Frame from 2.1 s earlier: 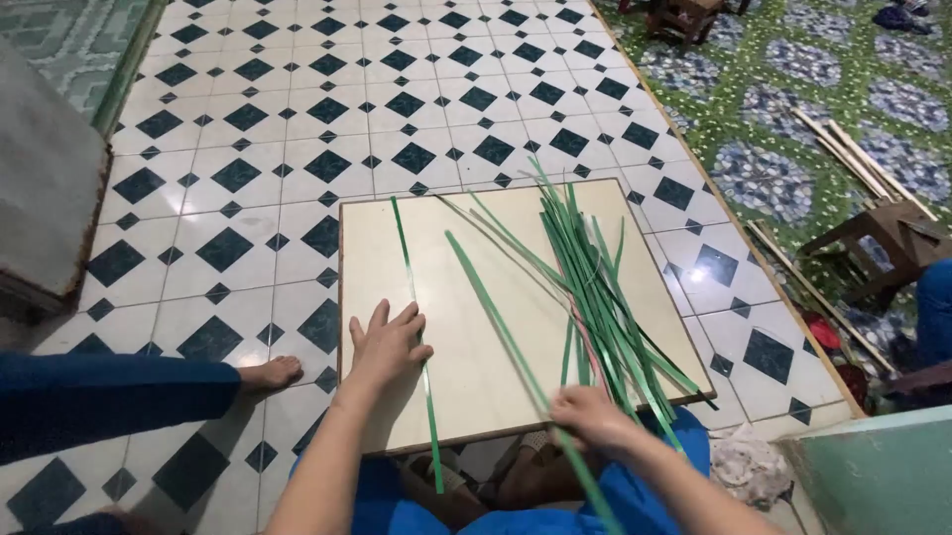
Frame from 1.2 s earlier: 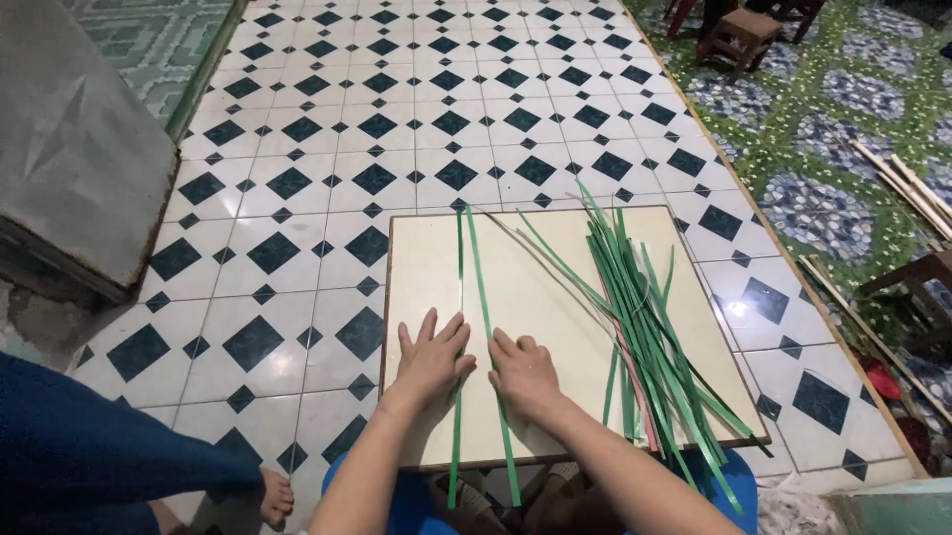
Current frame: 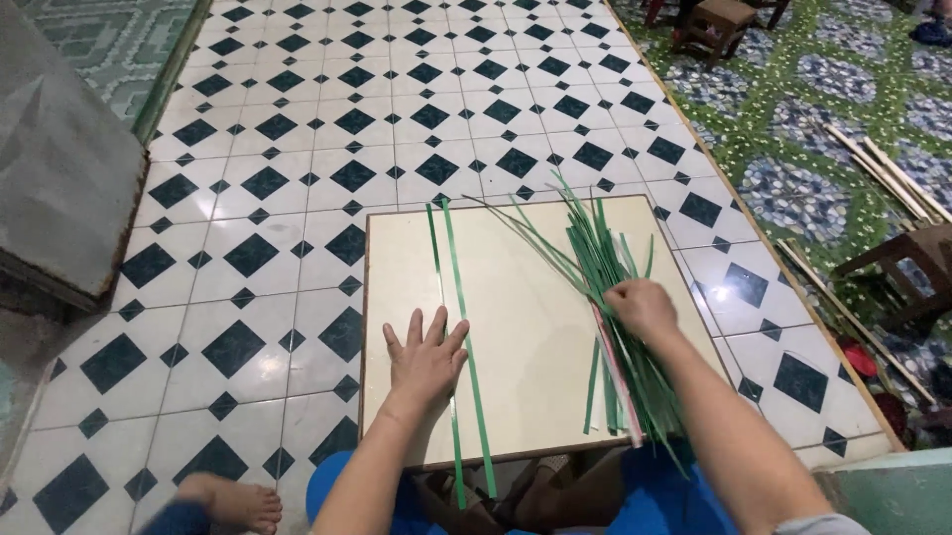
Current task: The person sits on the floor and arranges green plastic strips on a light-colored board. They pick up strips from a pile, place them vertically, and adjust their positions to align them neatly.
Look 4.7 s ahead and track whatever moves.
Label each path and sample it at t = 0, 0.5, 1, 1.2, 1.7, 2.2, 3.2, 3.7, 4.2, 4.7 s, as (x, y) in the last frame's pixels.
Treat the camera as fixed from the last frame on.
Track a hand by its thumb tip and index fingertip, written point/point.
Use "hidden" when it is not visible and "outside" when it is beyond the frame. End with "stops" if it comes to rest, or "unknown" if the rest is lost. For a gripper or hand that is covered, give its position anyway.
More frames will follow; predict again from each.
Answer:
green plastic strip: (608, 300) (502, 344) (495, 344) stops
green plastic strip: hidden hidden hidden hidden hidden (605, 311) (514, 342) (509, 351) (529, 338) (519, 340)
left hand: (463, 345)/(464, 325) (464, 346)/(465, 325) (465, 345)/(465, 321) (485, 352)/(484, 328) (498, 362)/(494, 331) (502, 362)/(495, 328) (503, 361)/(495, 325) (503, 363)/(495, 327) (502, 363)/(492, 328) (500, 350)/(506, 329)
right hand: (603, 296)/(605, 301) (503, 349)/(499, 352) (499, 349)/(503, 347) (498, 348)/(500, 351) (495, 348)/(504, 359) (586, 284)/(590, 286) (510, 299)/(511, 293) (517, 362)/(519, 341) (533, 337)/(535, 343) (520, 343)/(523, 334)

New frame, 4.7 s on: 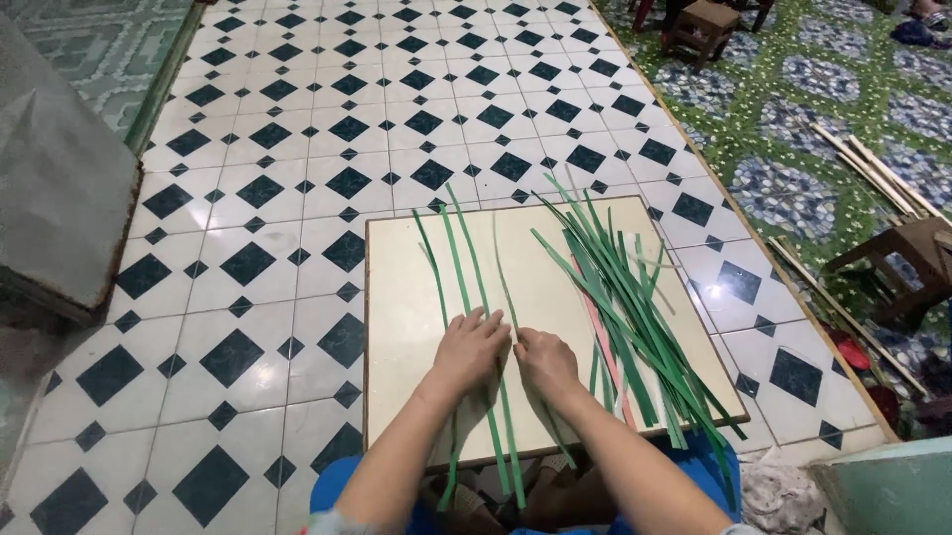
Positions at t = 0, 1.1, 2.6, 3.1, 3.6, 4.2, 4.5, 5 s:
green plastic strip: (449, 357) (437, 355) (446, 336) stops
green plastic strip: hidden hidden hidden (622, 316) (608, 300) (531, 329) stops
left hand: (500, 353)/(506, 331) (438, 362)/(435, 361) (453, 354)/(447, 347) stops
right hand: (521, 345)/(523, 336) (514, 350)/(511, 335) (455, 337)/(458, 334) (617, 324)/(621, 322) (604, 299)/(603, 298) (532, 327)/(531, 326) (525, 334)/(530, 323) (584, 329)/(587, 317)

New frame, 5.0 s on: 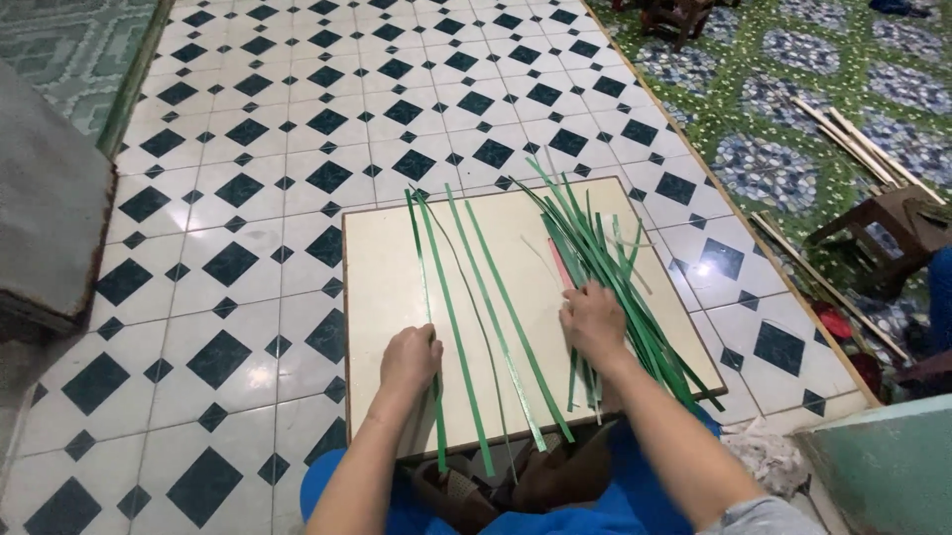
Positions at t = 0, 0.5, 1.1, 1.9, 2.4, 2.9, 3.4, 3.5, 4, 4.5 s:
green plastic strip: hidden hidden (630, 283) (540, 317) (528, 318) (528, 303) stops
left hand: (433, 342)/(432, 341) (428, 341)/(420, 328) (408, 327)/(398, 315) (499, 339)/(502, 329) (536, 336)/(535, 314) (545, 344)/(535, 319) stops
right hand: (564, 310)/(568, 298) (593, 298)/(595, 292) (628, 284)/(632, 284) (546, 338)/(550, 333) (554, 355)/(546, 339) (552, 358)/(549, 348) (642, 306)/(648, 307) (644, 307)/(649, 308) (633, 303)/(630, 306) (632, 301)/(632, 301)

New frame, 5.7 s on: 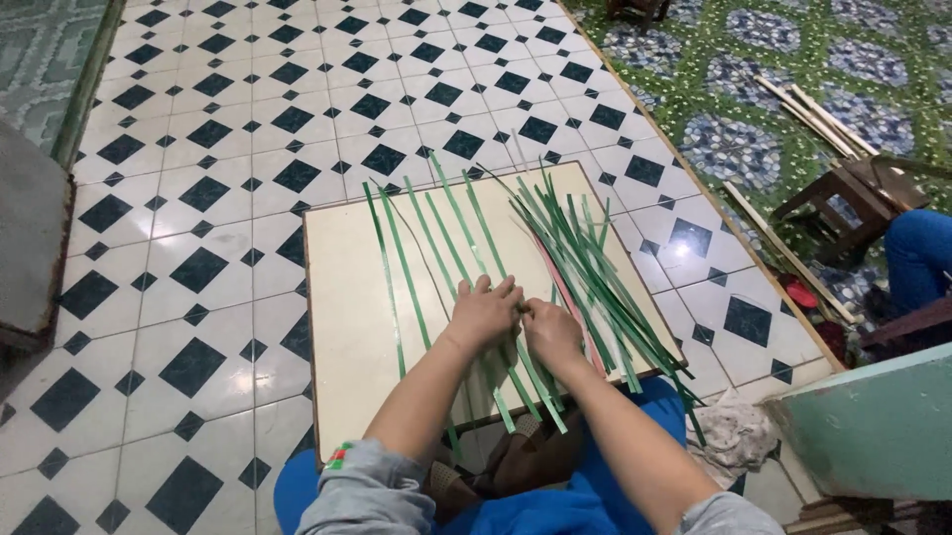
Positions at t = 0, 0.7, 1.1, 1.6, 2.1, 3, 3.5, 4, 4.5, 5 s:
green plastic strip: (518, 306) (520, 302) (515, 293) (511, 285) stops
green plastic strip: hidden hidden hidden hidden hidden (640, 307) (617, 287) (587, 226) (533, 288) (553, 316)
bundle of green plastic strips: (592, 276) (597, 277) (597, 280) (599, 294) (594, 283) (605, 287) (590, 273) stops
left hand: (519, 315)/(516, 296) (526, 317)/(522, 296) (541, 305)/(537, 290) (605, 330)/(597, 312) (594, 292)/(581, 270) (581, 292)/(569, 268) (395, 311)/(395, 287) (532, 326)/(522, 293) (539, 286)/(537, 281) (486, 284)/(482, 259)
right hand: (526, 317)/(522, 312) (559, 316)/(554, 314) (603, 304)/(617, 281) (625, 313)/(614, 304) (610, 278)/(601, 266) (634, 312)/(631, 304) (608, 287)/(620, 291) (578, 233)/(566, 221) (546, 312)/(551, 297) (562, 334)/(554, 316)

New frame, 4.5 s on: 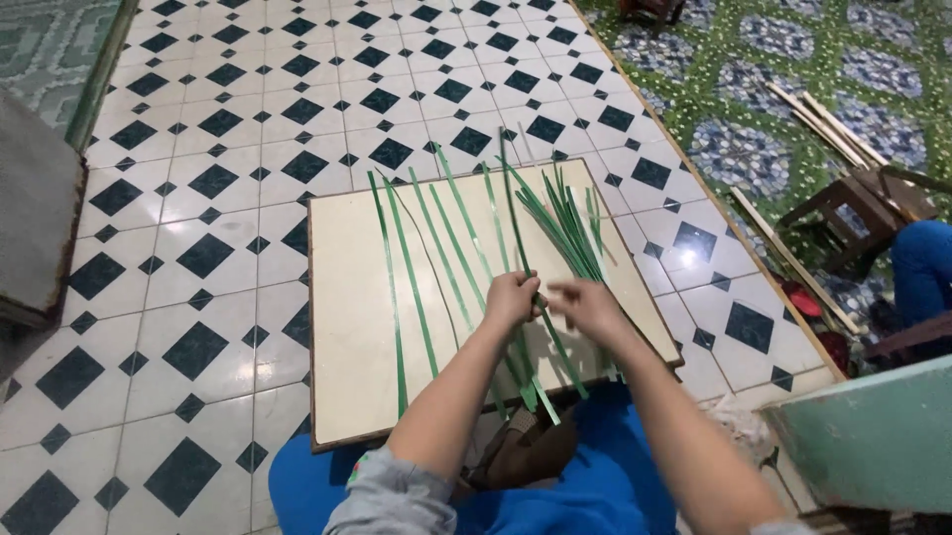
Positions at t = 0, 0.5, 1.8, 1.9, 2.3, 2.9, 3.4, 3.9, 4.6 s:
green plastic strip: (396, 308) (396, 308) (372, 307) stops
green plastic strip: (421, 311) (421, 311) (421, 311) (421, 311) (421, 311) (402, 311) (389, 307) (394, 306) (401, 308)
green plastic strip: (449, 311) (449, 311) (449, 311) (449, 311) (449, 311) (449, 311) (449, 311) (449, 311) (431, 300)
green plastic strip: (531, 282) (550, 310) (533, 285) (532, 285) (524, 280) stops
left hand: (538, 281)/(536, 277) (485, 277)/(481, 253) (380, 331)/(381, 328) (379, 328)/(382, 326) stops
right hand: (543, 306)/(548, 292) (558, 329)/(551, 312) (539, 303)/(539, 307) (539, 304)/(536, 305) (462, 314)/(454, 305) (407, 323)/(407, 305) (393, 323)/(394, 320) (402, 313)/(405, 330) (436, 305)/(436, 301)

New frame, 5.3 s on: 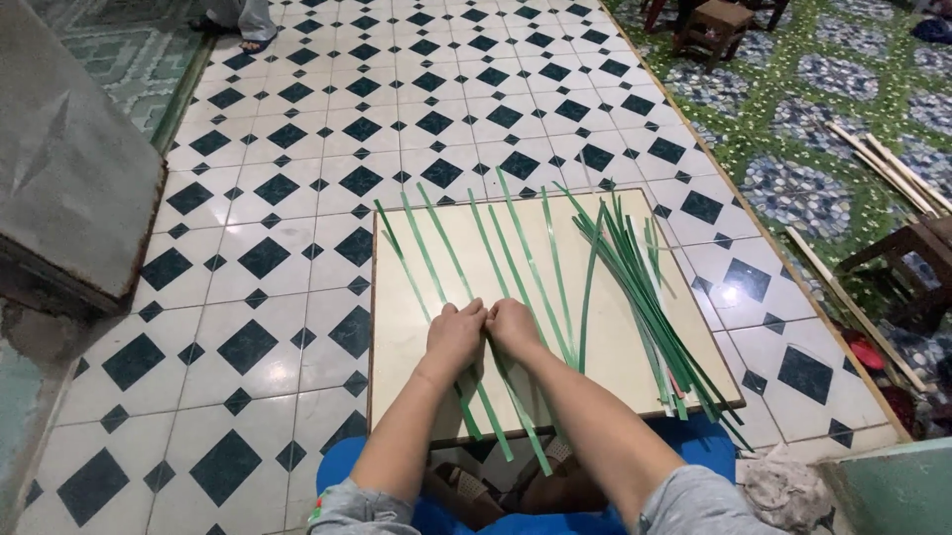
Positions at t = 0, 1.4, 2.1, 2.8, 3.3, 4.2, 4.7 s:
green plastic strip: (430, 320) (438, 328) (435, 323) (435, 321) (437, 322) (439, 332) (434, 339)
green plastic strip: (585, 305) (585, 305) (585, 305) (594, 321) (602, 338) (601, 325) (601, 325)
left hand: (475, 326)/(485, 318) (466, 333)/(452, 307) (456, 331)/(447, 305) (498, 341)/(496, 320) (511, 349)/(495, 319) (539, 358)/(520, 326) (471, 338)/(475, 331)
right hand: (488, 323)/(488, 327) (463, 370)/(459, 330) (456, 375)/(463, 334) (597, 332)/(599, 323) (605, 354)/(607, 339) (542, 376)/(536, 366) (555, 354)/(553, 348)

